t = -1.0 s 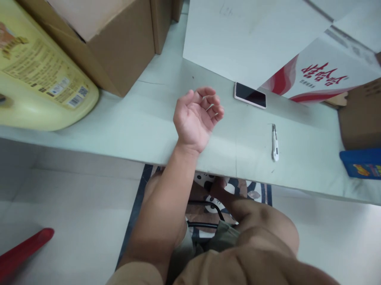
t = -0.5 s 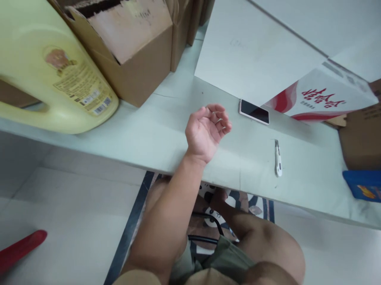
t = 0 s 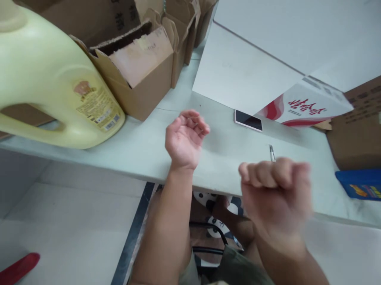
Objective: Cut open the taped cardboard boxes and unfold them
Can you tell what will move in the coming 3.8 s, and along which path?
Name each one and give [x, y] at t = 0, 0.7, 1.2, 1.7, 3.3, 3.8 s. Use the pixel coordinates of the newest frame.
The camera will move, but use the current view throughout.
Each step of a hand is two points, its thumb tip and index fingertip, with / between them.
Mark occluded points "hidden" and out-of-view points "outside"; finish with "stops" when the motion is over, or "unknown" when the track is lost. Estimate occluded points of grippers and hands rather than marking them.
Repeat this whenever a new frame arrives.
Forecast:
small taped cardboard box: [138, 71] [138, 69] [239, 160] [255, 161] [266, 137] [247, 152]
left hand: [176, 111]/[193, 118] [126, 123]/[144, 132] [165, 111]/[174, 113] [238, 119]/[246, 126] [244, 140]/[240, 148] [249, 133]/[233, 123]
right hand: [290, 150]/[270, 183] [143, 105]/[125, 93] [281, 196]/[319, 190] [299, 196]/[319, 181] [303, 192]/[303, 162] [297, 190]/[280, 170]

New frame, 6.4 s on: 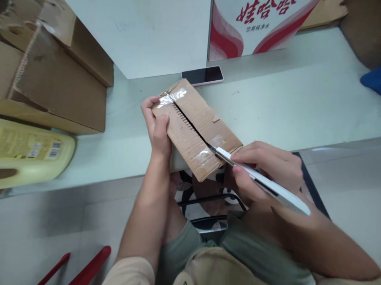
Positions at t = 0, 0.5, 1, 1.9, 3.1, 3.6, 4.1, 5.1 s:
small taped cardboard box: [194, 128] [198, 130] [212, 134] [207, 143] [200, 116] [205, 117] [198, 116] [198, 109]
white utility knife: [259, 179] [287, 190] [297, 135] [220, 130] [235, 112] stops
left hand: [167, 115]/[156, 102] [168, 114]/[158, 102] [179, 118]/[174, 103] [185, 126]/[179, 106] unknown
right hand: [233, 166]/[230, 168] [250, 168]/[247, 179] [262, 150]/[265, 115] [202, 133]/[196, 124] [229, 136]/[221, 131] [247, 121]/[237, 110] [241, 148]/[227, 118] [245, 115]/[240, 111]

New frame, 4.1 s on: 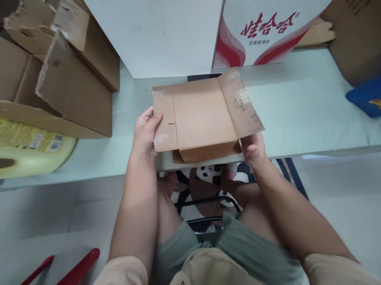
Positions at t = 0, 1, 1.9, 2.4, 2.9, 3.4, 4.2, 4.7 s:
small taped cardboard box: [204, 117] [203, 111] [191, 124] [184, 117] [176, 109] [189, 114] [299, 68] [365, 25]
left hand: [164, 109]/[165, 108] [157, 118]/[164, 118] [144, 105]/[153, 115] unknown
right hand: [243, 148]/[229, 121] [247, 119]/[241, 115] [249, 123]/[242, 118] [242, 120]/[242, 118] [239, 119]/[239, 122] [241, 119]/[240, 123] [297, 121]/[300, 128] [342, 74]/[340, 74]

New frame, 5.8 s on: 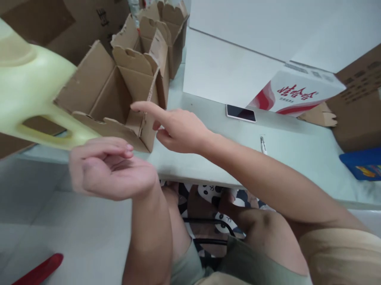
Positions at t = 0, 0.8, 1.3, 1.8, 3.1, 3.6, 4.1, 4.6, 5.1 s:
small taped cardboard box: [110, 99] [211, 152] [210, 159] [213, 156] [192, 145] [212, 136] [221, 143] [214, 146] [214, 148]
left hand: [83, 160]/[127, 154] [211, 118]/[209, 117] [245, 129]/[237, 119] [250, 145]/[243, 133] [207, 129]/[208, 118] [227, 133]/[227, 137] [237, 142]/[226, 127] [248, 152]/[244, 127] [251, 145]/[242, 132]
right hand: [161, 132]/[134, 112] [265, 168]/[274, 153] [279, 185]/[274, 167] [282, 185]/[271, 169] [272, 164]/[247, 165] [294, 175]/[274, 147] [282, 179]/[273, 163] [280, 183]/[272, 169] [282, 180]/[271, 167]

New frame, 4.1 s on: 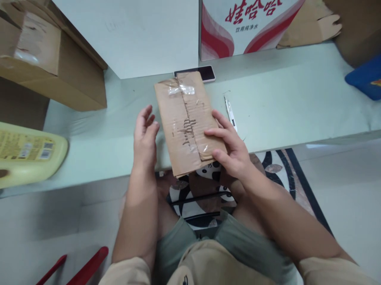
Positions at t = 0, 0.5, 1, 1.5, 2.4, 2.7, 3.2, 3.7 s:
small taped cardboard box: [188, 123] [179, 129] [179, 132] [183, 137] [188, 138] [189, 138] [191, 138] [188, 140]
white utility knife: [230, 113] [230, 113] [230, 113] [230, 113] [230, 113] [229, 113] [237, 97] [208, 136]
left hand: [163, 124]/[154, 108] [168, 133]/[158, 103] [165, 124]/[164, 109] [164, 125]/[164, 115] [163, 124]/[167, 113] [164, 124]/[167, 113] [166, 126]/[167, 115] [165, 127]/[167, 115]
right hand: [210, 153]/[203, 136] [206, 160]/[199, 145] [211, 154]/[205, 140] [211, 154]/[204, 143] [219, 133]/[221, 121] [227, 128]/[229, 124] [236, 105]/[229, 93] [200, 139]/[194, 119]

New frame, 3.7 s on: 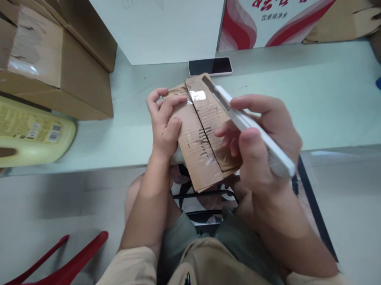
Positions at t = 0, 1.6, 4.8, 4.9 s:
small taped cardboard box: [204, 133] [203, 132] [162, 95] [164, 100]
right hand: [240, 129]/[226, 108] [231, 134]/[230, 138] [238, 113]/[235, 109] [248, 107]/[240, 110]

